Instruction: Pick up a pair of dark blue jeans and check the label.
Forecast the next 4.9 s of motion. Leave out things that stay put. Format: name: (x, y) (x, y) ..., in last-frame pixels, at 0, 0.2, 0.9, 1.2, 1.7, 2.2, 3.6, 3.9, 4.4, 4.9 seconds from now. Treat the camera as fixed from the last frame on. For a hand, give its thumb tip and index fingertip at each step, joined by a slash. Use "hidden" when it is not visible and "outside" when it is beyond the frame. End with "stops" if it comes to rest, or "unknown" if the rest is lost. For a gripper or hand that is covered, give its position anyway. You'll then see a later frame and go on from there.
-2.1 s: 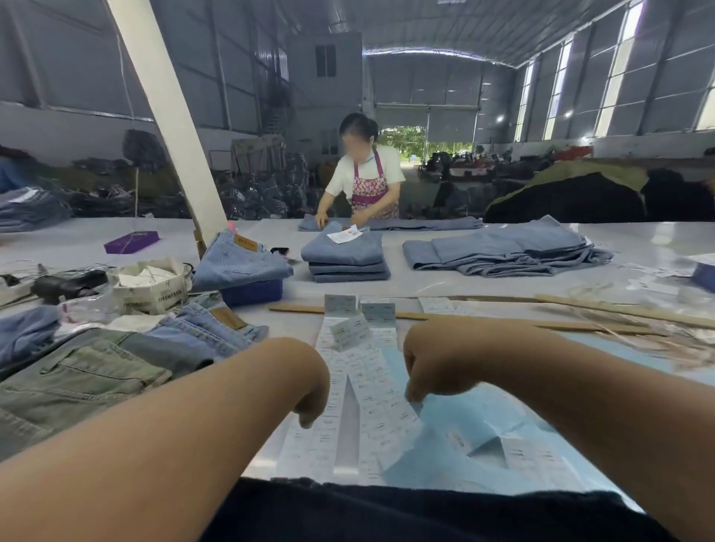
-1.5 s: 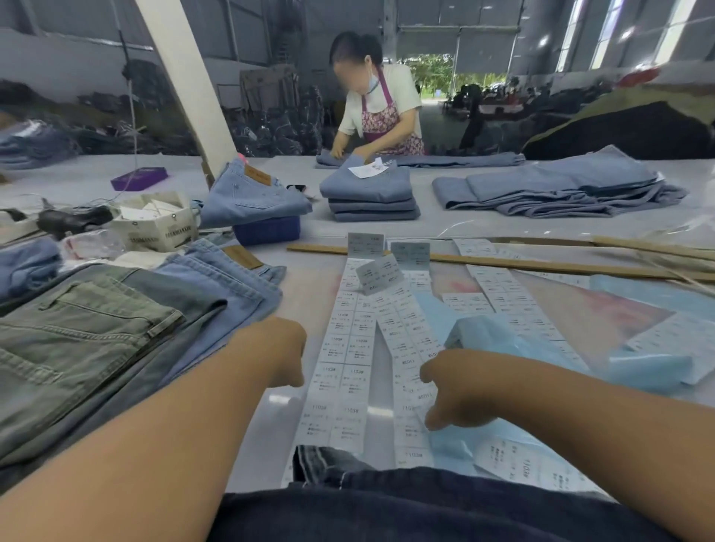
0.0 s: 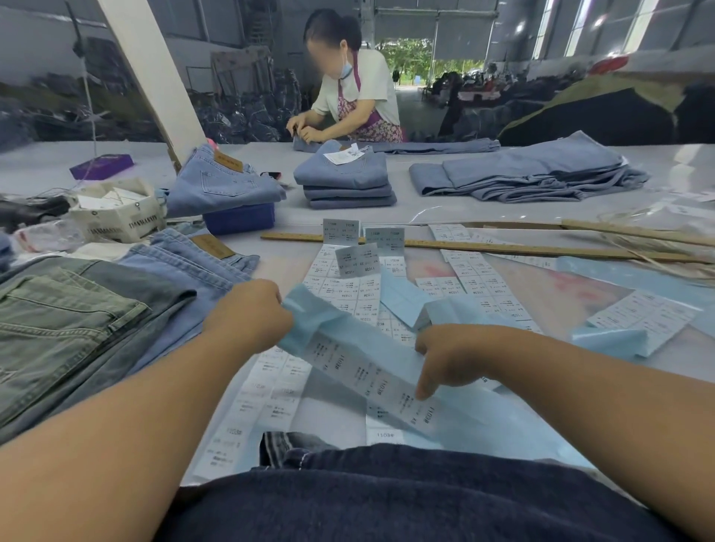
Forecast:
crumpled blue label backing sheet: (391, 374) (400, 376) (407, 339) (406, 344) (415, 357) (403, 360) (388, 347) (423, 340) (443, 316) (443, 316)
left hand: (270, 311)/(276, 315) (306, 306)/(299, 285) (362, 362)/(349, 378) (376, 378)/(353, 379) (390, 402)/(397, 383) (379, 414)/(408, 393) (388, 402)/(402, 390) (421, 376)/(432, 366) (641, 382)/(630, 371) (578, 443)/(576, 415)
right hand: (416, 397)/(421, 365) (414, 374)/(407, 357) (457, 347)/(456, 343) (446, 372)/(443, 355) (464, 351)/(467, 357) (443, 355)/(434, 360) (448, 392)/(456, 369) (531, 403)/(525, 376) (682, 491)/(641, 452) (692, 440)/(659, 395)

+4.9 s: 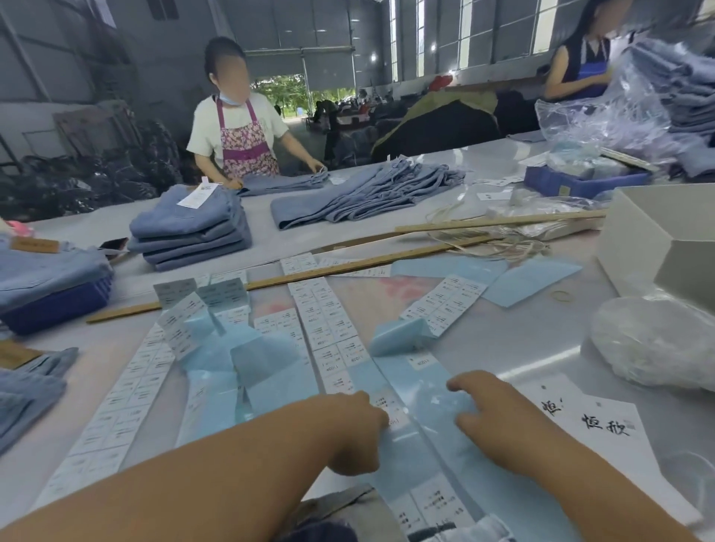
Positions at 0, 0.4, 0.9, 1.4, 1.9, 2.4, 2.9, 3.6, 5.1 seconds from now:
long blue backing strip with labels: (425, 380) (427, 387) (428, 380) (429, 386) (428, 403) (427, 411) (418, 407) (433, 393) (521, 523)
small white sticker label: (421, 361) (421, 361) (423, 361) (425, 361) (425, 362) (425, 375) (419, 384) (390, 354) (632, 462)
left hand: (374, 451)/(385, 418) (378, 447)/(383, 418) (405, 387)/(403, 348) (416, 369)/(401, 385) (435, 384)/(420, 366) (421, 372)/(418, 373) (423, 379)/(414, 387) (372, 334)/(375, 344) (606, 406)/(619, 416)
right hand: (461, 410)/(441, 376) (440, 431)/(448, 386) (413, 405)/(417, 396) (406, 382)/(404, 369) (427, 390)/(402, 386) (424, 407)/(427, 356) (425, 401)/(417, 337) (471, 415)/(434, 357) (657, 473)/(663, 453)

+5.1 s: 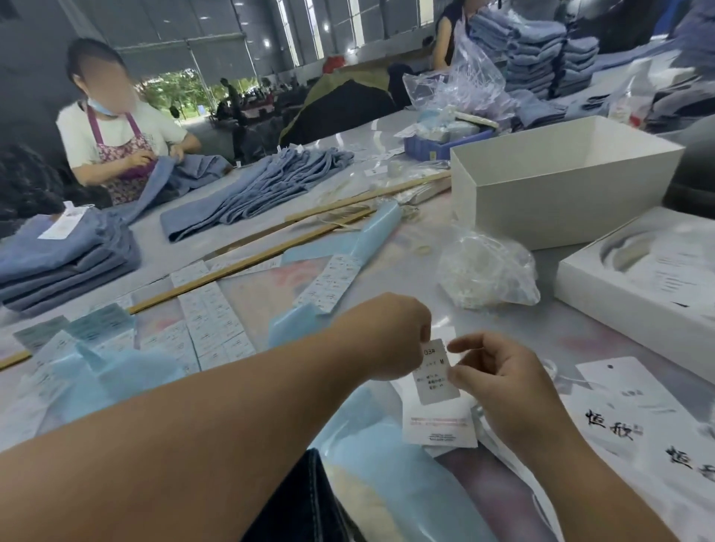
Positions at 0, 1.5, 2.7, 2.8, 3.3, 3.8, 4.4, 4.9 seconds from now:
white hang tag with calligraphy: (438, 405) (438, 405) (438, 405) (438, 405) (438, 405) (443, 380) (448, 383) (446, 388)
white tag string: hidden (540, 376) (540, 376) (540, 376) (540, 376) (540, 376) (491, 383) (495, 360)
left hand: (415, 334)/(426, 339) (414, 371)/(434, 350) (419, 389)/(438, 339) (418, 386)/(431, 332) (417, 386)/(419, 364) (421, 388)/(441, 359) (419, 393)/(439, 356) (433, 383)/(443, 350)
right hand: (451, 375)/(448, 358) (451, 385)/(440, 379) (441, 376)/(437, 352) (441, 375)/(438, 348) (436, 378)/(428, 362) (440, 378)/(451, 345) (505, 397)/(493, 372) (490, 363)/(469, 335)

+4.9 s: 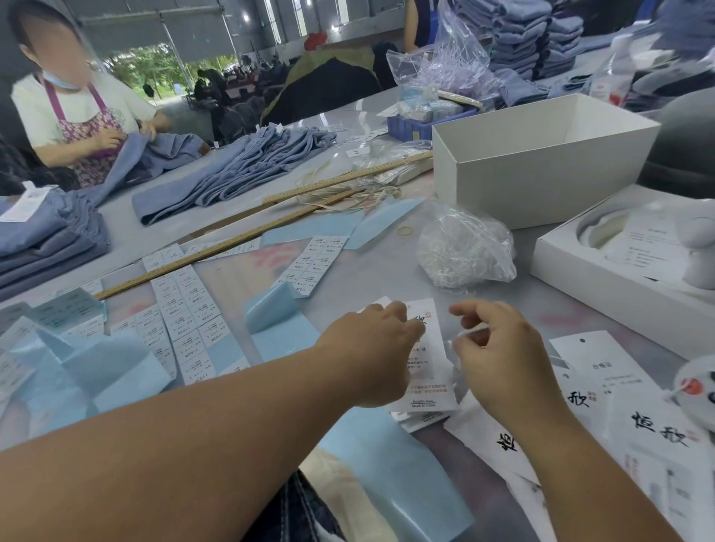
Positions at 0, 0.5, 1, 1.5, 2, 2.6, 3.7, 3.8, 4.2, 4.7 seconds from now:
white tag string: (469, 333) (437, 338) (423, 329) (440, 313) (438, 321) (467, 331) (446, 349) (441, 353) (442, 355) (436, 356)
left hand: (410, 359)/(421, 327) (430, 327)/(425, 335) (410, 296)/(408, 315) (392, 305)/(382, 323) (441, 312)/(443, 319) (425, 416)/(422, 350) (423, 395)/(401, 332) (422, 394)/(400, 331) (421, 394)/(399, 335) (422, 391)/(405, 331)
right hand: (466, 338)/(446, 311) (438, 328)/(443, 301) (449, 352)/(427, 329) (489, 340)/(474, 336) (447, 346)/(435, 349) (497, 324)/(483, 326) (467, 343)/(454, 352) (461, 347)/(450, 356) (469, 346)/(455, 353) (458, 347)/(444, 353)

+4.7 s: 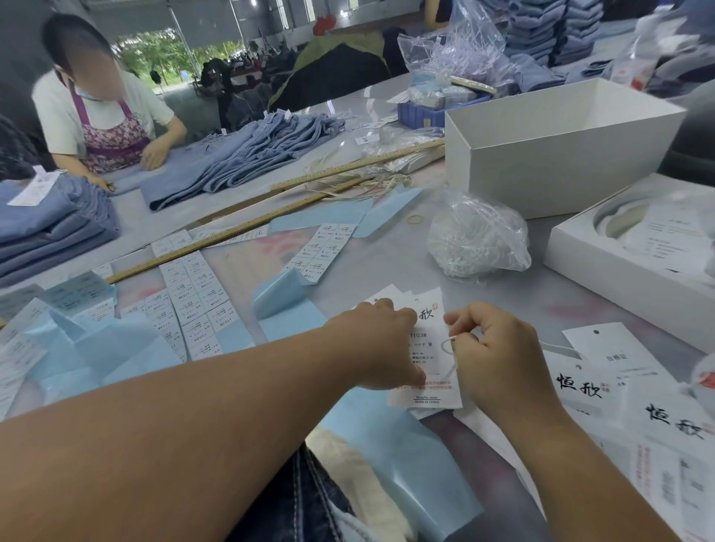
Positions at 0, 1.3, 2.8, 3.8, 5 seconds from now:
white hang tag with calligraphy: (427, 351) (431, 329) (202, 224) hidden hidden
white tag string: (448, 343) (451, 321) (351, 278) hidden hidden
left hand: (431, 379)/(414, 319) (421, 357)/(390, 358) (208, 220)/(146, 254) unknown
right hand: (470, 336)/(455, 341) (452, 310)/(450, 325) (387, 285)/(341, 303) unknown

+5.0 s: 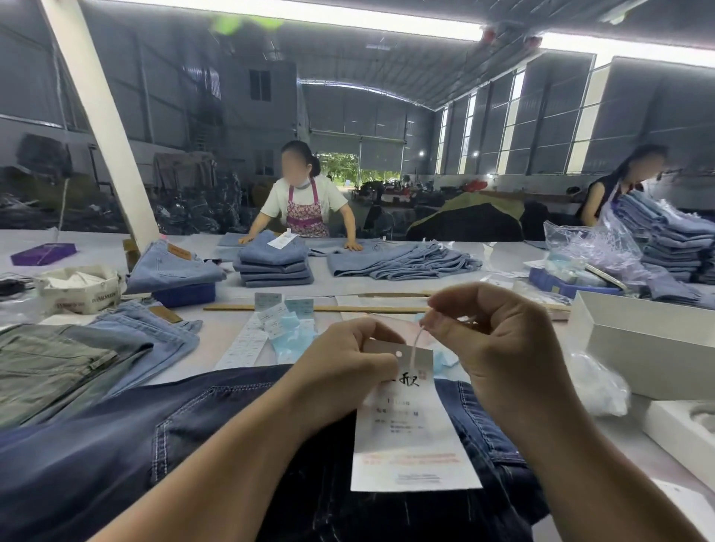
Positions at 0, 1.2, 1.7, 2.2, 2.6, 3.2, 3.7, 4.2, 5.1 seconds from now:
small white sticker label: (400, 418) (393, 433) (395, 436) (390, 419) (391, 420) (393, 423) (392, 422) (391, 423) (402, 413)
white hang tag with calligraphy: (407, 419) (396, 442) (401, 444) (395, 428) (398, 423) (399, 415) (399, 418) (397, 416) (406, 404)
white tag string: (417, 344) (389, 348) (393, 357) (397, 344) (393, 359) (397, 361) (396, 361) hidden hidden
left hand: (391, 371)/(411, 352) (402, 351)/(402, 364) (402, 353)/(404, 368) (393, 348)/(399, 356) (386, 357)/(398, 355) (387, 362)/(402, 354) (390, 368)/(409, 357) (379, 375)/(409, 356) (365, 369)/(400, 355)
right hand: (420, 316)/(424, 309) (392, 343)/(395, 353) (383, 376)/(392, 364) (408, 341)/(389, 346) (391, 360)/(404, 373) (398, 362)/(405, 373) (400, 366)/(406, 378) (399, 367)/(401, 382) (396, 354)/(406, 375)

